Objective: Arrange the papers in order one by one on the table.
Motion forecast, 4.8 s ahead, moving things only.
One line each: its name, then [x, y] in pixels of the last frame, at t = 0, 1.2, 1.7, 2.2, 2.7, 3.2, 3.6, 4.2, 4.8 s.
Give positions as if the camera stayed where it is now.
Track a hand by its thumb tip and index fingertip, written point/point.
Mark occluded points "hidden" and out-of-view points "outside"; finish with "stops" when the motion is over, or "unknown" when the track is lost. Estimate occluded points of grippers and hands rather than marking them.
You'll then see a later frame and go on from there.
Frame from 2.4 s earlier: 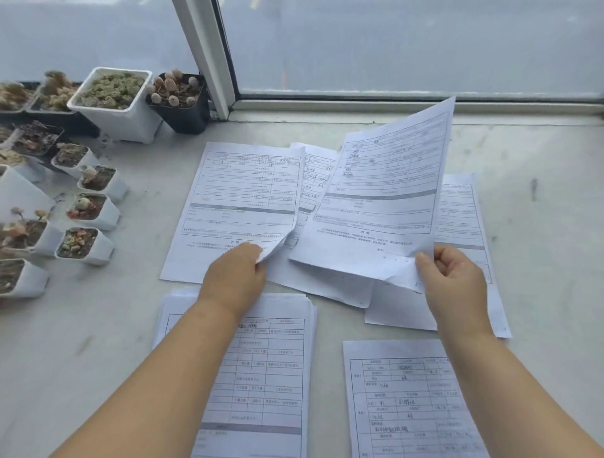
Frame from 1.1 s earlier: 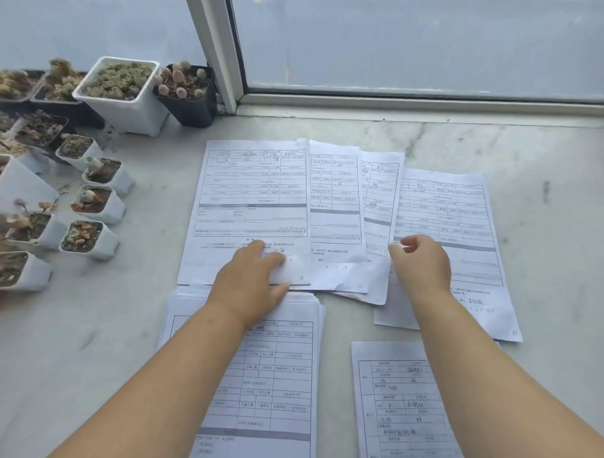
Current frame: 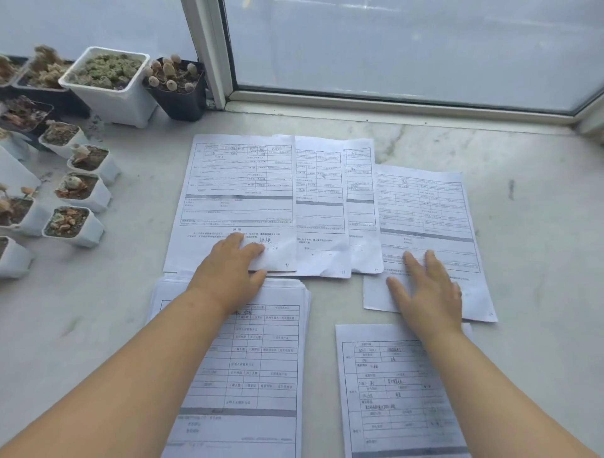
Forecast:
signed printed form: [425, 239] [429, 222] stops
filled-in paper form: [231, 401] [231, 401] [221, 392] [220, 398] [220, 393] [217, 400] [223, 394] [216, 406] [444, 214]
left hand: [266, 264]/[264, 238] outside outside outside outside outside outside outside [384, 389]/[390, 356]
right hand: [390, 279]/[406, 254] outside outside outside outside outside outside outside [507, 326]/[505, 322]

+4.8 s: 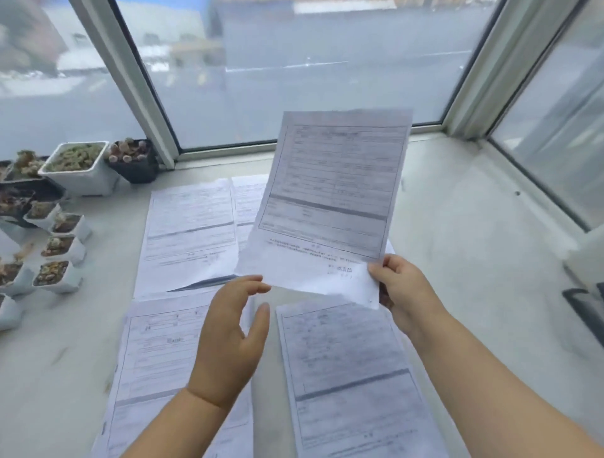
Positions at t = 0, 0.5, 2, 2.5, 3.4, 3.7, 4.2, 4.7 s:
printed form sheet: [247, 210] [247, 210] [247, 210] [229, 214] [251, 225] stops
printed form with curled corner: [288, 215] [288, 215] [288, 214] [239, 208] [283, 215] [285, 216] [283, 217] [279, 215]
filled-in paper form: [330, 206] [399, 175] [347, 179] [329, 202] [308, 215] [309, 215] [304, 215] [298, 211]
left hand: [266, 304]/[271, 286] [309, 268]/[290, 248] [294, 252]/[295, 253] [231, 255]/[238, 238] [287, 257]/[287, 260] [284, 270]/[289, 261] [301, 251]/[296, 250] [281, 257]/[283, 248]
right hand: [366, 264]/[362, 261] [374, 210]/[375, 204] [350, 223]/[347, 210] [369, 230]/[361, 227] [319, 239]/[315, 237] [323, 231]/[324, 214] [326, 245]/[312, 234] [317, 229]/[312, 221]

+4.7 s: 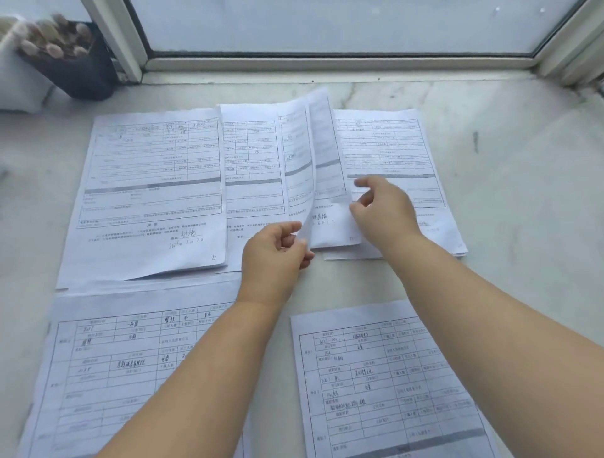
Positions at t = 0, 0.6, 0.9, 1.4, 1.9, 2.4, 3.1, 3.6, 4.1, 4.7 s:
printed form with curled corner: [298, 172] [297, 173] [300, 172] [301, 173] [299, 173] [289, 154] [301, 165] stops
signed printed form: [392, 178] [392, 178] [392, 178] [392, 178] [392, 178] [392, 178] [377, 177] [380, 150] stops
filled-in paper form: [329, 170] [329, 168] [329, 168] [329, 168] [329, 168] [321, 157] hidden hidden hidden hidden
filled-in paper form: [123, 387] [123, 387] [123, 387] [123, 387] [123, 387] [123, 387] [123, 387] [123, 387] [123, 387] [166, 404]
left hand: [300, 240]/[303, 228] [298, 231]/[296, 242] [318, 245]/[299, 237] [300, 233]/[293, 254] [310, 250]/[307, 244] [288, 223]/[288, 232] [281, 277]/[302, 267] outside/[161, 451] outside outside
right hand: [357, 201]/[349, 188] [318, 222]/[318, 230] [314, 214]/[318, 229] [327, 238]/[316, 226] [369, 195]/[367, 194] [346, 211]/[338, 198] [407, 240]/[394, 229] [393, 292]/[403, 249] outside outside

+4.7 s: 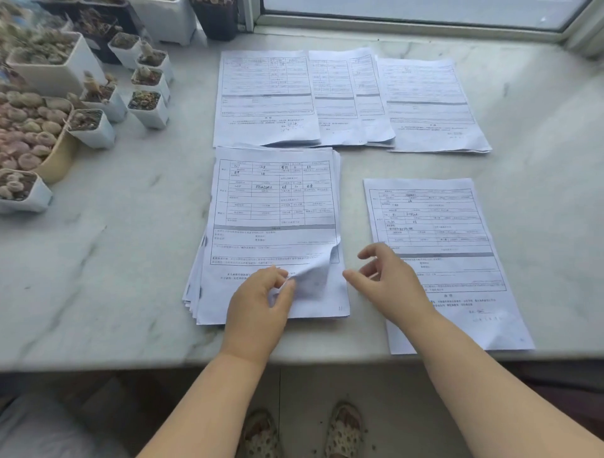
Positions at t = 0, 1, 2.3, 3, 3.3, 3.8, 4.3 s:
printed form with signature: [266, 97] [266, 97] [266, 97] [266, 97] [266, 97] [266, 97] [244, 94]
filled-in paper form: [274, 231] [273, 231] [274, 228] [433, 138] [475, 24] [368, 52] [322, 60]
left hand: [293, 281]/[288, 295] [293, 281]/[281, 299] [300, 274]/[301, 282] [293, 119]/[297, 105] [334, 132]/[305, 115] [319, 136]/[306, 126] [313, 134]/[305, 127]
right hand: [342, 272]/[357, 257] [335, 278]/[328, 278] [334, 261]/[348, 278] [485, 166]/[476, 161] [483, 64]/[488, 73] [383, 92]/[385, 83] [361, 93]/[357, 85]

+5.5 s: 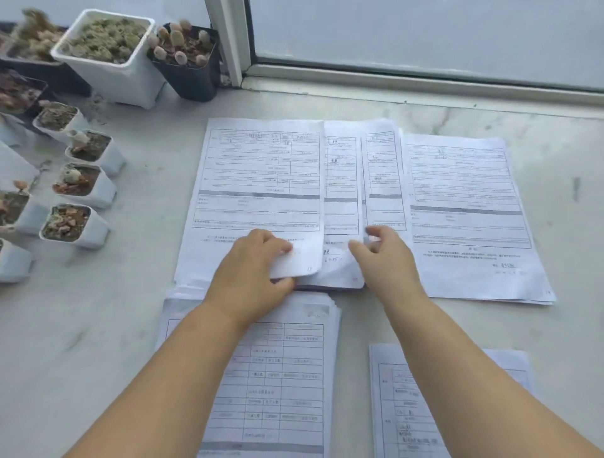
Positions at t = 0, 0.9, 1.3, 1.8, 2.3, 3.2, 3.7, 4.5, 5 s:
printed form with signature: [257, 198] [265, 211] stops
filled-in paper form: [260, 401] [260, 401] [260, 401] [236, 414] [236, 418] [224, 452] [256, 433] [180, 187] [181, 200]
left hand: [291, 272]/[293, 245] outside outside outside outside outside outside unknown
right hand: [353, 238]/[358, 229] outside outside outside outside outside outside [244, 218]/[254, 204] outside

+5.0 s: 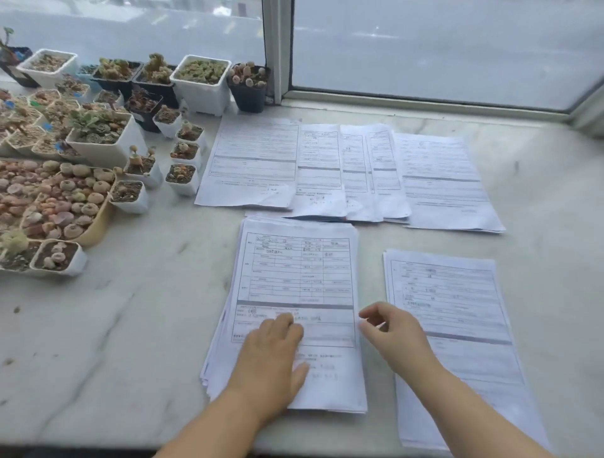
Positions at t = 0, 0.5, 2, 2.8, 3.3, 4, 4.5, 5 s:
filled-in paper form: [293, 307] [293, 307] [292, 309] [293, 308] [292, 307] [292, 307] [291, 308] [511, 175]
left hand: [307, 361]/[300, 338] [342, 406]/[329, 380] [331, 411]/[326, 381] [327, 404]/[316, 387] [306, 370]/[299, 366] [302, 368]/[302, 356] [310, 375]/[316, 383] [322, 265]/[334, 254]
right hand: [360, 324]/[358, 321] [358, 399]/[362, 354] [342, 367]/[345, 378] [345, 375]/[359, 357] [348, 377]/[345, 359] [363, 348]/[353, 355] [354, 361]/[341, 354] [501, 234]/[501, 223]

